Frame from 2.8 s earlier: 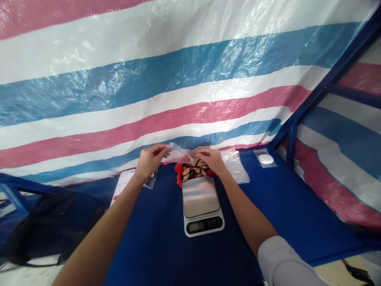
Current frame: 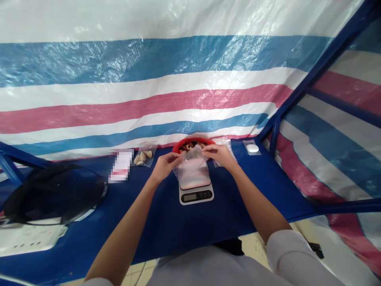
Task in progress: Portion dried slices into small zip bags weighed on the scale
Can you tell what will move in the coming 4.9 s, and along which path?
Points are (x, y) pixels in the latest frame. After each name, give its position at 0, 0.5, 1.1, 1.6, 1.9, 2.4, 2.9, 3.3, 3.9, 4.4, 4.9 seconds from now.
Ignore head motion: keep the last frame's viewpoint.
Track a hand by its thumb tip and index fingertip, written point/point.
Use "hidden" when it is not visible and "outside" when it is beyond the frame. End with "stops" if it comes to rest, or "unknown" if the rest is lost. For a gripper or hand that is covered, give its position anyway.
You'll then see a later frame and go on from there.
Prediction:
small clear zip bag: (192, 164) (198, 171) (201, 170) (212, 171) (226, 163) (227, 149) stops
left hand: (185, 158)/(183, 158) (205, 158)/(203, 158) (205, 156)/(202, 152) (210, 156)/(209, 155) (218, 150)/(217, 153) (229, 163)/(230, 161) (231, 166)/(229, 160) (230, 168)/(228, 161) (230, 170)/(227, 161) (218, 164)/(218, 160) (176, 171)/(176, 166)
right hand: (202, 153)/(201, 151) (207, 159)/(205, 157) (211, 157)/(208, 156) (219, 155)/(216, 156) (229, 151)/(227, 151) (228, 140)/(228, 141) (232, 142)/(231, 139) (221, 149)/(216, 145) (219, 150)/(215, 145) (225, 158)/(221, 153) (218, 169)/(214, 163)

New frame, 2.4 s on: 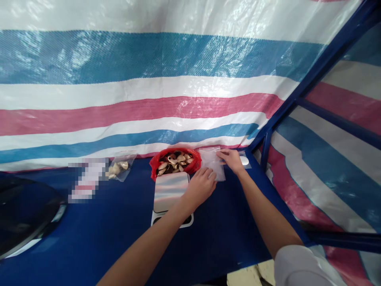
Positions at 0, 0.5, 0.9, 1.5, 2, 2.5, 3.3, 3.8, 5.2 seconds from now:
small clear zip bag with dried slices: (120, 168) (120, 168) (120, 168) (120, 168) (120, 168) (120, 168) (120, 168) (120, 168) (127, 164)
left hand: (215, 181)/(216, 178) (217, 183)/(216, 176) (217, 185)/(215, 176) (217, 187)/(214, 177) (201, 183)/(202, 177) (151, 191)/(153, 183) (154, 193)/(152, 180) (151, 193)/(151, 181) (130, 172)/(133, 162)
right hand: (215, 153)/(216, 153) (220, 155)/(219, 152) (208, 162)/(204, 157) (207, 163)/(203, 157) (211, 174)/(207, 167) (203, 186)/(200, 178) (202, 189)/(199, 178) (202, 189)/(199, 179) (200, 182)/(199, 173)

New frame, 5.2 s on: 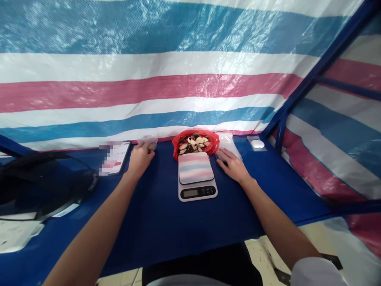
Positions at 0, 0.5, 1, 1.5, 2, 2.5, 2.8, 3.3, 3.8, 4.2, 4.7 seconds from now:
small clear zip bag with dried slices: (148, 144) (170, 150) (185, 157) (183, 159) (189, 160) (189, 161) (187, 161) (182, 158) stops
left hand: (152, 150)/(153, 142) (173, 152)/(171, 146) (184, 160)/(182, 152) (176, 153)/(174, 147) (191, 146)/(188, 158) (190, 150)/(188, 158) (189, 151)/(189, 157) (192, 146)/(189, 153) (190, 149)/(187, 153) (187, 148)/(184, 151) (189, 144)/(185, 153)
right hand: (218, 160)/(216, 153) (211, 158)/(205, 151) (195, 148)/(191, 144) (195, 153)/(194, 151) (195, 155)/(191, 155) (194, 155)/(191, 154) (191, 155)/(190, 155) (189, 150)/(189, 153) (190, 151)/(191, 152) (195, 145)/(196, 148) (189, 151)/(188, 153)

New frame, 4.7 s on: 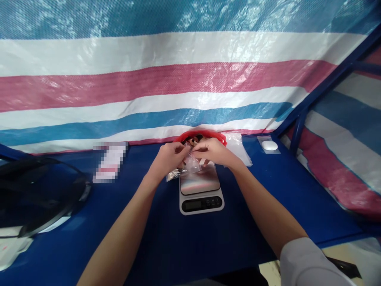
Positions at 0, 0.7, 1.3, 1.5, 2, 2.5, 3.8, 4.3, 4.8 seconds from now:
small clear zip bag with dried slices: (186, 163) (185, 163) (184, 162) (184, 162) (183, 161) (182, 165) (187, 138) (194, 131) (191, 130)
left hand: (191, 148)/(186, 158) (186, 149)/(180, 159) (182, 153)/(175, 158) (177, 154)/(171, 157) (184, 162)/(183, 146) (184, 163)/(187, 149) (181, 146)/(179, 139) (191, 133)/(187, 124) (185, 130)/(181, 122)

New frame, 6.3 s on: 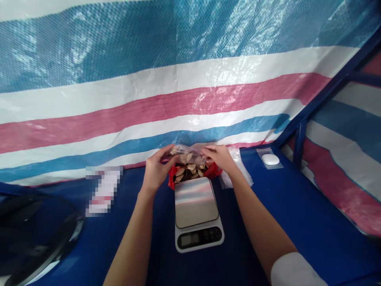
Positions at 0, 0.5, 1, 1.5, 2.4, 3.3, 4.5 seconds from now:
small clear zip bag with dried slices: (188, 155) (191, 155) (192, 153) (190, 150) (193, 146) (197, 147) (197, 149)
left hand: (179, 156)/(174, 146) (177, 154)/(177, 150) (178, 152)/(180, 150) (174, 148)/(176, 147) (183, 142)/(181, 141) (191, 138)/(192, 140) (188, 143)/(187, 146)
right hand: (201, 150)/(199, 152) (204, 149)/(201, 149) (206, 148)/(202, 147) (201, 149)/(198, 149) (204, 147)/(201, 145) (210, 150)/(209, 150) (208, 153)/(207, 154)

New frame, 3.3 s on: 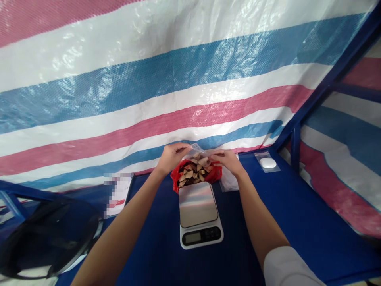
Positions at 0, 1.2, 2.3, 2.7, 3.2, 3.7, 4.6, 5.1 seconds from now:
small clear zip bag with dried slices: (198, 155) (197, 157) (198, 155) (199, 154) (195, 156) (199, 153) (183, 155) (178, 157)
left hand: (192, 148)/(192, 149) (189, 153)/(189, 154) (191, 153)/(191, 154) (191, 152)/(192, 152) (188, 153)/(191, 153) (190, 151)/(193, 151) (172, 152)/(173, 153) (165, 156)/(167, 157)
right hand: (209, 157)/(209, 157) (208, 160)/(207, 160) (207, 158)/(206, 159) (209, 156)/(208, 156) (205, 159)/(205, 160) (209, 154)/(208, 153) (197, 158)/(195, 160) (193, 163)/(192, 164)

